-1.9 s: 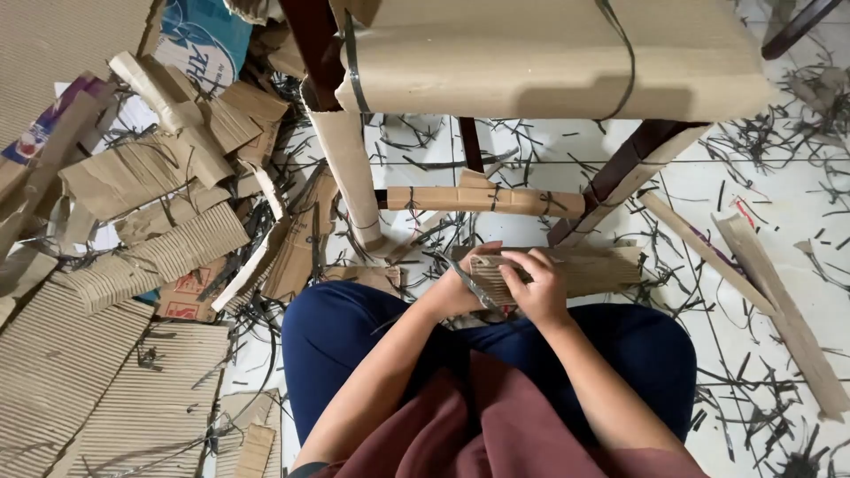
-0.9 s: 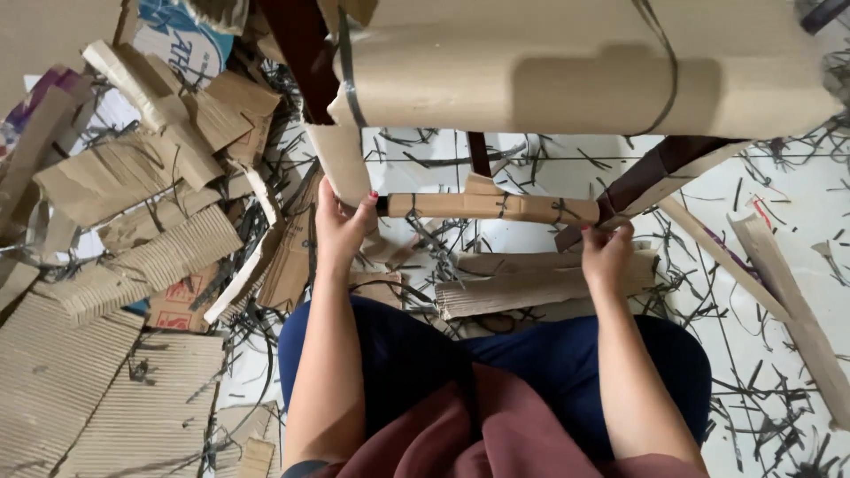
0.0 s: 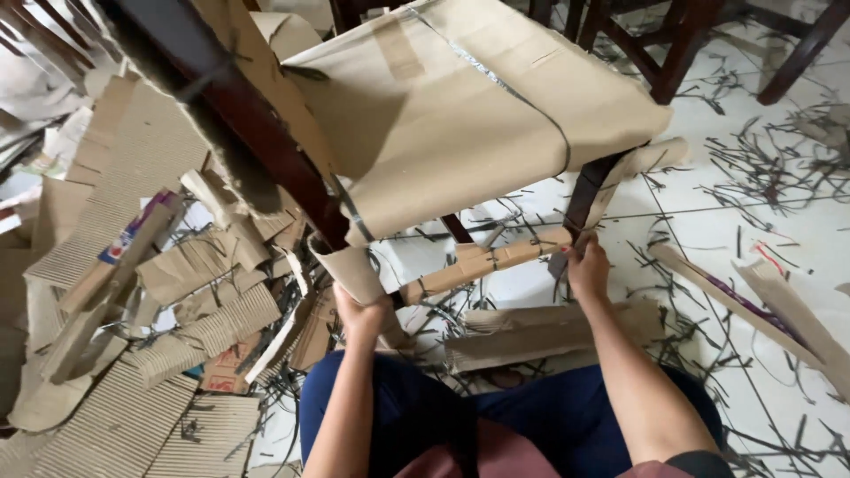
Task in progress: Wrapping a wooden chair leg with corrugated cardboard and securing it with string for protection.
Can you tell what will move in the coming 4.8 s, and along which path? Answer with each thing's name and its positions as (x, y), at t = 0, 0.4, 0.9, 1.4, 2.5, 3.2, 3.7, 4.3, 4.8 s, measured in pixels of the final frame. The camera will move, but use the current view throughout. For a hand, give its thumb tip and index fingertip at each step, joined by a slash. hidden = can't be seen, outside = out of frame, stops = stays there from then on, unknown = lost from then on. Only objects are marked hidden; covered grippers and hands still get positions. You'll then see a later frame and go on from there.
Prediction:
dark wooden chair: (425, 146) (464, 130) (505, 141) (499, 149) (495, 134) (433, 172) (466, 188) stops
corrugated cardboard wrapping piece: (545, 345) (545, 345) (545, 345) (545, 345) (545, 345) (545, 345) (703, 306) (705, 325) (624, 339)
black plastic string: hidden hidden hidden hidden hidden hidden (476, 370) (488, 389) (494, 377)
left hand: (386, 293)/(361, 274) (463, 300)/(418, 283) (567, 324)/(539, 299) (377, 229)/(343, 219) (408, 289)/(384, 287) (456, 297)/(434, 294) (493, 410)/(484, 379) (482, 415)/(491, 391) (484, 403)/(491, 381)
right hand: (565, 246)/(578, 246) (527, 290)/(541, 276) (520, 325)/(541, 319) (521, 323)/(555, 320) (614, 270)/(617, 261) (538, 309)/(542, 303) (637, 345)/(639, 316) (576, 330)/(575, 336) (538, 374)/(550, 356)

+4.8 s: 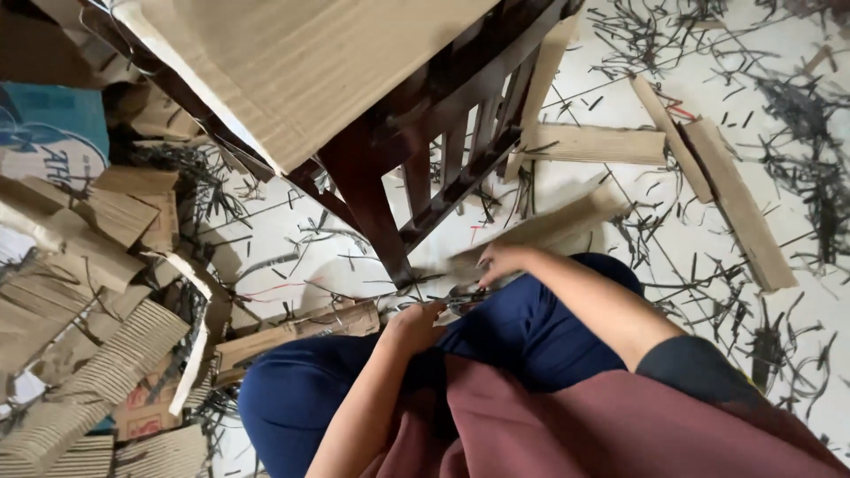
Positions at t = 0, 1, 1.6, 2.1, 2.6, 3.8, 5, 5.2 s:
corrugated cardboard wrapping piece: (545, 232) (363, 289) (250, 307) (292, 263) (294, 272) (198, 286) (140, 315) (113, 326)
black plastic string: (445, 304) hidden hidden (395, 255) (391, 263) (401, 242) (382, 272) (404, 245)
left hand: (443, 330)/(443, 309) (442, 312)/(422, 313) (381, 282)/(348, 243) (372, 261)/(366, 244) (375, 274)/(349, 240) (357, 253)/(296, 232) (361, 270)/(356, 266) (344, 255)/(307, 242)
right hand: (481, 289)/(485, 270) (466, 224)/(471, 207) (384, 241)/(384, 232) (385, 252)/(395, 254) (395, 255)/(403, 254) (419, 237)/(420, 241) (398, 273)/(394, 272) (439, 230)/(439, 232)

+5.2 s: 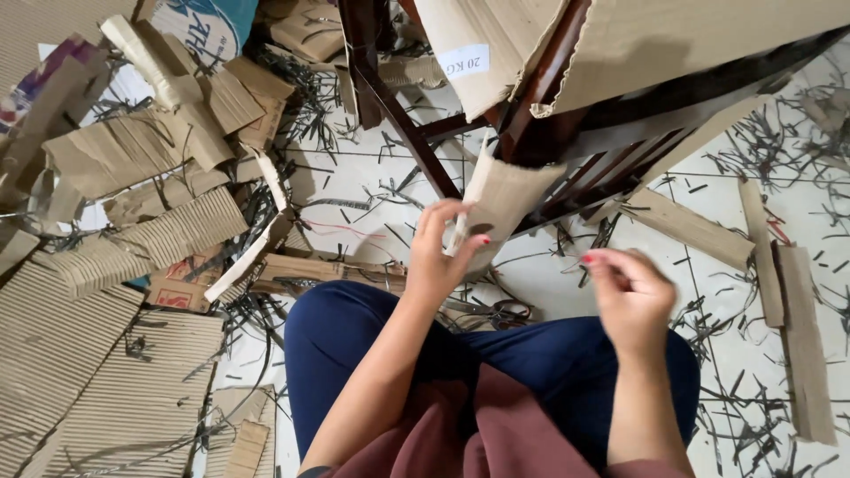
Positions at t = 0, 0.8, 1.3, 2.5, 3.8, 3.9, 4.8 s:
corrugated cardboard wrapping piece: (499, 202) (499, 258) (511, 250) (504, 193) (507, 178) (508, 181) (503, 185)
black plastic string: (545, 252) (619, 207) (576, 201) (535, 211) (505, 216) (506, 218) (524, 204)
left hand: (490, 235)/(469, 208) (497, 275)/(485, 231) (517, 275)/(498, 225) (503, 209)/(461, 157) (500, 225)/(513, 234) (508, 230)/(522, 242) (506, 194)/(504, 193)
right hand: (586, 255)/(586, 256) (647, 227)/(654, 220) (567, 196)/(563, 201) (519, 209)/(553, 210) (498, 203)/(520, 208) (499, 202)/(499, 201) (528, 216)/(523, 197)

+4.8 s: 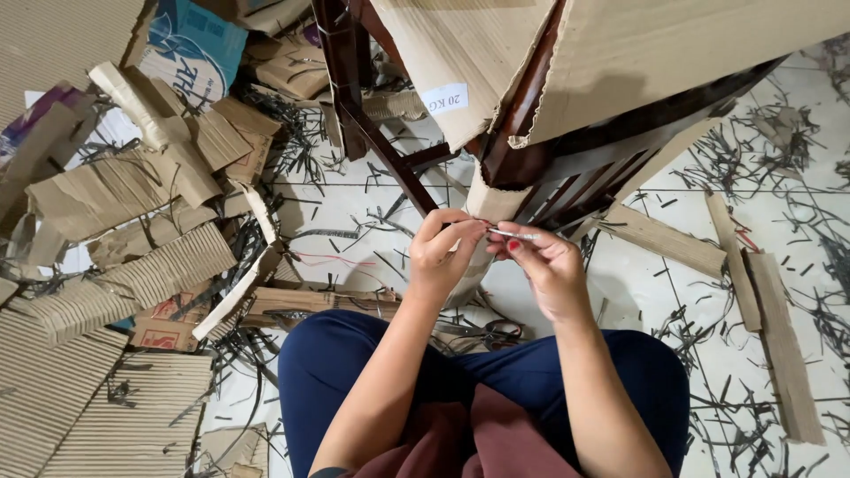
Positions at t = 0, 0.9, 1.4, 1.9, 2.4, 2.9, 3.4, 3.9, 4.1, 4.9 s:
black plastic string: (502, 232) (493, 221) (490, 226) (485, 231) (478, 230) (487, 221) (481, 222) (481, 220) (485, 221) (485, 228)
left hand: (485, 224)/(483, 224) (486, 225)/(489, 223) (498, 242)/(485, 244) (473, 231)/(473, 238) (451, 212)/(451, 224) (482, 233)/(468, 223) (480, 219)/(475, 228) (481, 224)/(476, 229) (482, 223)/(476, 227) (484, 237)/(488, 232)
right hand: (507, 244)/(501, 226) (499, 221)/(501, 219) (504, 232)/(501, 240) (493, 236)/(513, 240) (493, 246)/(499, 253) (501, 231)/(508, 237) (476, 258)/(489, 260) (480, 226)/(502, 227) (485, 222)/(489, 221) (483, 242)/(487, 247)

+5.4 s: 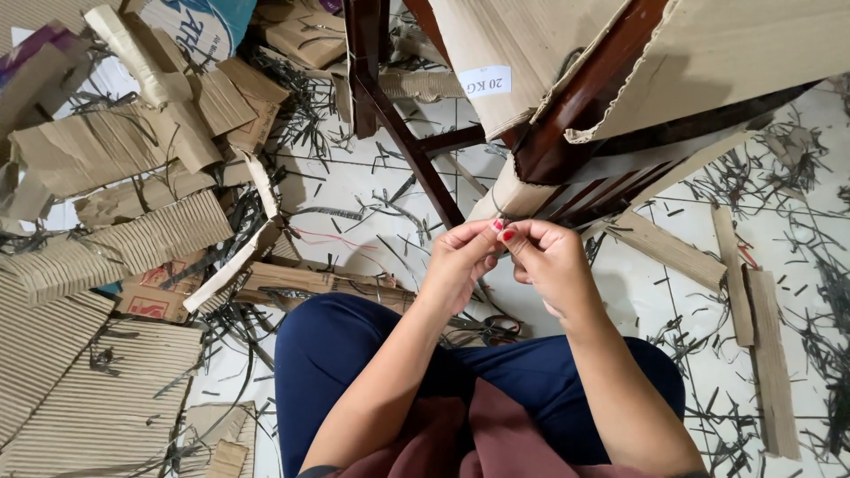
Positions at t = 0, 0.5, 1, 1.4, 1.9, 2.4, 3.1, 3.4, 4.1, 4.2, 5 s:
black plastic string: (502, 216) (504, 217) (495, 217) (500, 212) (502, 222) (488, 217) (488, 209) (491, 227) (482, 228) (490, 230) (505, 212)
black-handled scissors: (490, 328) (490, 328) (490, 328) (490, 328) (479, 327) (473, 326) (529, 337) (524, 320) (511, 288) (515, 289) (522, 313)
left hand: (497, 225)/(501, 222) (500, 227)/(504, 219) (469, 205)/(478, 213) (457, 204)/(463, 219) (499, 233)/(487, 246) (491, 239)/(460, 239) (485, 225)/(477, 213) (484, 242)/(480, 231) (464, 246)/(468, 242) (466, 249)/(470, 244) (456, 281)/(468, 289)
right hand: (503, 225)/(497, 237) (512, 220)/(506, 233) (504, 228)/(504, 226) (522, 231)/(525, 236) (487, 256)/(498, 259) (511, 327)/(512, 324) (531, 361)/(525, 349) (556, 375)/(522, 347) (559, 305)/(519, 321) (566, 321)/(520, 321) (525, 330)/(521, 320)

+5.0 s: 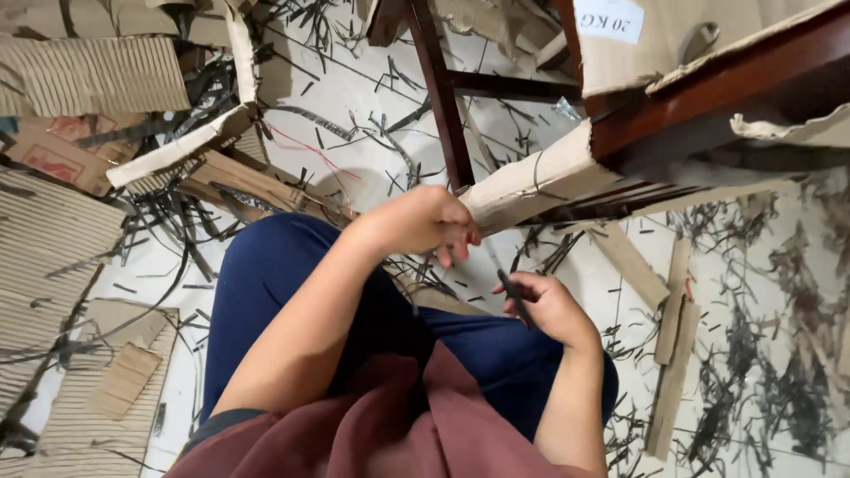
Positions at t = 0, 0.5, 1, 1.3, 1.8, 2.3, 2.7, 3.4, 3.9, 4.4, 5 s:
black-handled scissors: (509, 287) (451, 290) (447, 275) (457, 272) (480, 265) stops
short black plastic string: hidden hidden hidden hidden hidden hidden hidden (537, 243) (524, 280) (538, 264) (552, 258)
left hand: (462, 234)/(471, 248) (458, 236)/(457, 247) (426, 244)/(432, 241) (410, 236)/(417, 229) (452, 263)/(463, 248) (434, 240)/(438, 239) (442, 287)/(446, 273) (449, 334)/(461, 325) (515, 292)/(527, 275) (532, 282)/(530, 262) (551, 264)/(553, 252)
right hand: (501, 304)/(500, 292) (454, 308)/(456, 294) (461, 279)/(459, 273) (419, 243)/(425, 244) (474, 274)/(471, 274) (514, 276)/(509, 275) (536, 294)/(532, 286) (512, 263)/(520, 257) (532, 289)/(524, 287) (541, 261)/(541, 259) (542, 269)/(548, 268)

